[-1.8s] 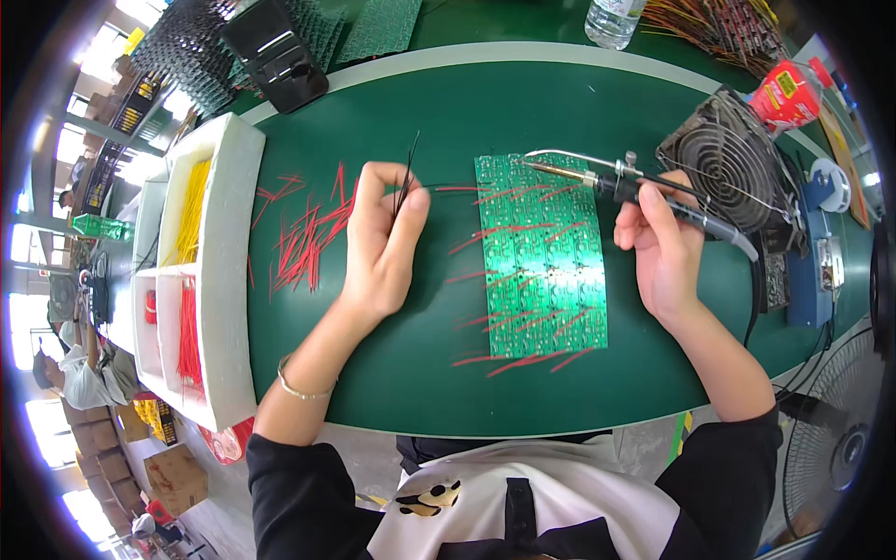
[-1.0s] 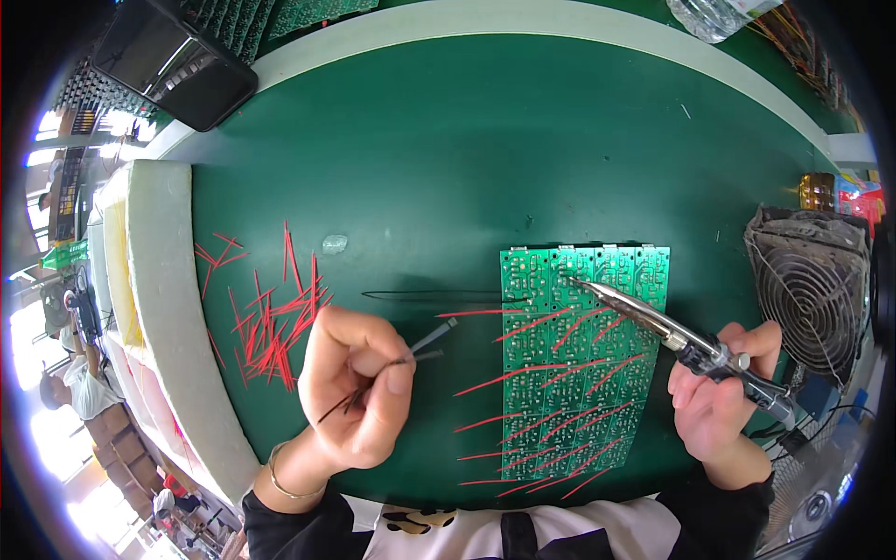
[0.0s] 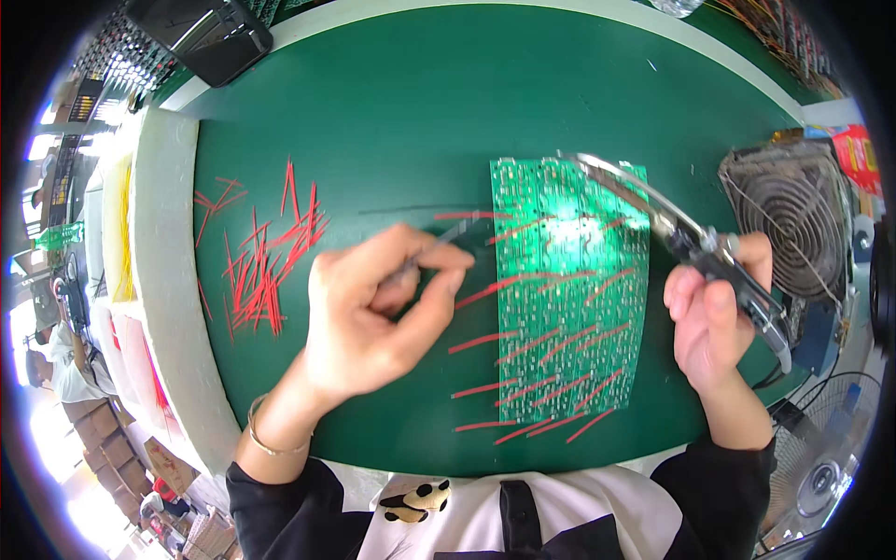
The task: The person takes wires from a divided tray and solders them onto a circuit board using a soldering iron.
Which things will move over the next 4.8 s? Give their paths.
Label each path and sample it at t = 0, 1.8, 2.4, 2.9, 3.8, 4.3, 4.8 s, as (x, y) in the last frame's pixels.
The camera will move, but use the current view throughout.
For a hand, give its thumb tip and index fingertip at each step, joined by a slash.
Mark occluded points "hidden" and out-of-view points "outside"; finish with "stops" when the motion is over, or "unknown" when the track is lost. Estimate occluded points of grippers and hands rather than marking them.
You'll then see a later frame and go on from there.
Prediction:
soldering iron: (707, 258) (670, 289) stops
bunch of black wires: (417, 262) hidden hidden (419, 203) stops
right hand: (715, 288)/(724, 244) (688, 293)/(688, 293) unknown

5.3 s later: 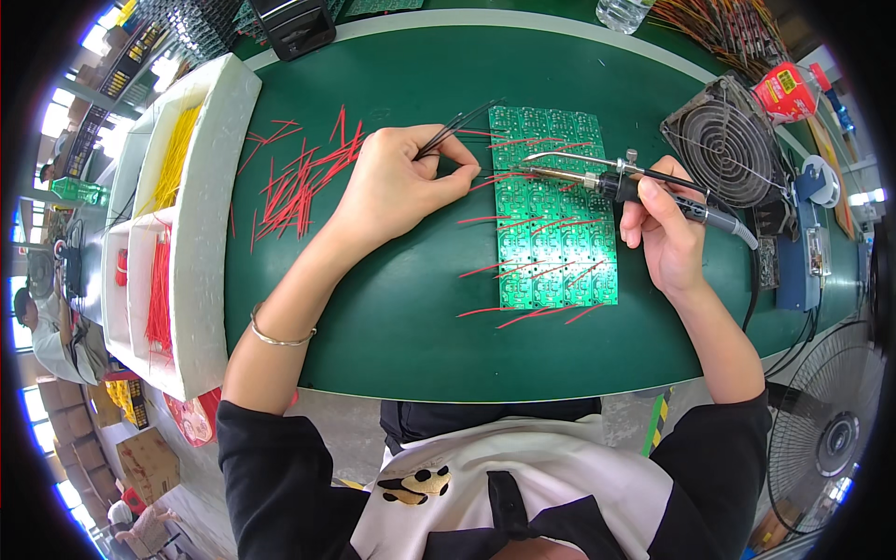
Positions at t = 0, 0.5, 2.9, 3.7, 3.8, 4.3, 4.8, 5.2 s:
soldering iron: (629, 190) (626, 190) (627, 187) (639, 171) (646, 172) (704, 188) (753, 233) (754, 232)
bunch of black wires: hidden hidden hidden (431, 125) (406, 111) (430, 188) (432, 181) (442, 196)
right hand: (645, 184)/(645, 195) (644, 182)/(643, 194) (644, 178)/(644, 192) (660, 163)/(654, 180) (669, 165)/(661, 178) (715, 203)/(716, 200) (755, 234)/(753, 236) (753, 236)/(752, 237)

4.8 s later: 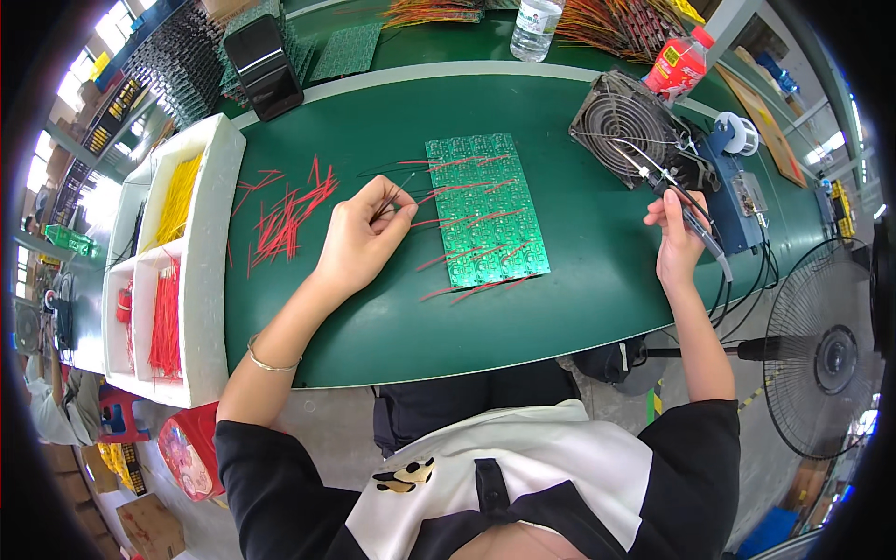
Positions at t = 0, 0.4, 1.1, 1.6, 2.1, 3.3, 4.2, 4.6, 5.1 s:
soldering iron: (669, 193) (669, 192) (622, 161) (562, 216) (555, 222) stops
bunch of black wires: (388, 204) (397, 215) (403, 215) (401, 222) (401, 221) hidden (402, 222) stops
left hand: (409, 210)/(401, 209) (418, 220)/(411, 220) (422, 221)/(419, 221) (420, 225)/(416, 226) (421, 225)/(414, 227) unknown
right hand: (670, 193)/(671, 197) (669, 194)/(670, 197) (629, 162)/(627, 169) (570, 217)/(577, 218) (558, 227)/(565, 223) stops

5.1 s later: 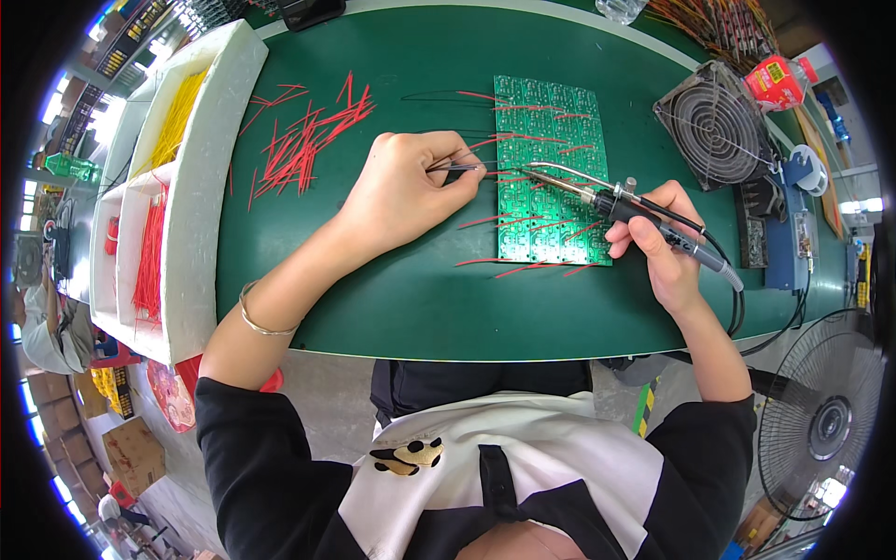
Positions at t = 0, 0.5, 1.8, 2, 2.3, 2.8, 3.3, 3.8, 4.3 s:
soldering iron: (624, 209) (623, 208) (725, 203) (728, 204) (726, 204) (721, 204) (642, 226) (626, 230) (629, 228)
green circuit board panel: (552, 168) (552, 168) (563, 142) stops
bunch of black wires: (449, 165) (447, 166) (479, 217) (461, 144) (464, 159) (469, 153) stops
left hand: (472, 173)/(464, 175) (467, 173)/(463, 175) (505, 207)/(486, 194) (472, 152)/(465, 153) (490, 162)/(493, 160) (488, 165)/(488, 163) (497, 170)/(489, 167) stops
right hand: (635, 221)/(639, 213) (638, 220)/(642, 211) (731, 207)/(727, 208) (731, 207)/(727, 206) unknown

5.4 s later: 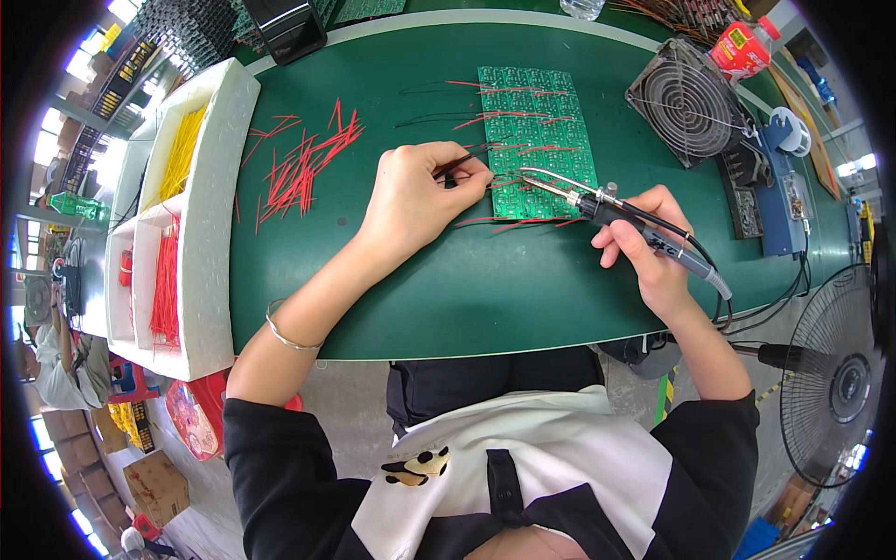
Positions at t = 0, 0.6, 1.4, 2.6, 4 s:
soldering iron: (609, 213) (668, 202) (695, 226) (607, 265) (662, 253)
bunch of black wires: (454, 164) (443, 162) (448, 197) (446, 214) (448, 215)
left hand: (480, 177)/(475, 176) (462, 160)/(464, 159) (466, 202)/(453, 199) (461, 223)/(447, 220) (464, 223)/(451, 221)
right hand: (617, 225)/(623, 216) (678, 212)/(680, 207) (704, 236)/(703, 232) (617, 271)/(624, 270) (677, 261)/(674, 261)

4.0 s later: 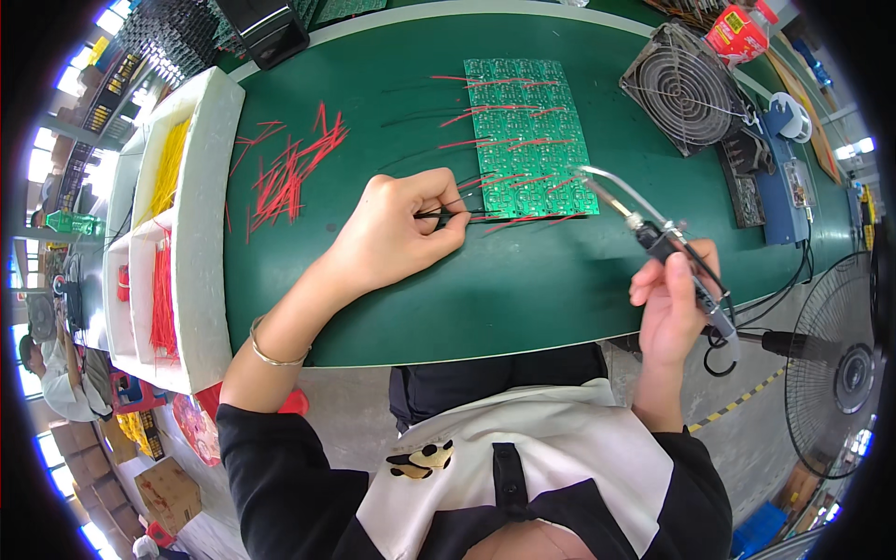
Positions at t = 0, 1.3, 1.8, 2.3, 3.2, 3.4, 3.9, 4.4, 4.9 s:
soldering iron: (661, 246) (684, 215) (680, 223) (684, 223) (681, 223) (680, 221) (679, 222) (675, 220) (681, 225)
bunch of yellow wires: hidden hidden (178, 142) (127, 133) (128, 115) (127, 116) (99, 99) (257, 167) (330, 122)
left hand: (455, 222)/(442, 220) (142, 153)/(120, 146) (180, 143)/(176, 147) (130, 129)/(131, 129) (126, 105)/(128, 107) (124, 106)/(130, 106) (104, 93)/(109, 100) (300, 152)/(296, 164) (353, 134)/(363, 154)
right hand: (676, 255)/(674, 253) (705, 221)/(693, 230) (700, 227)/(688, 235) stops

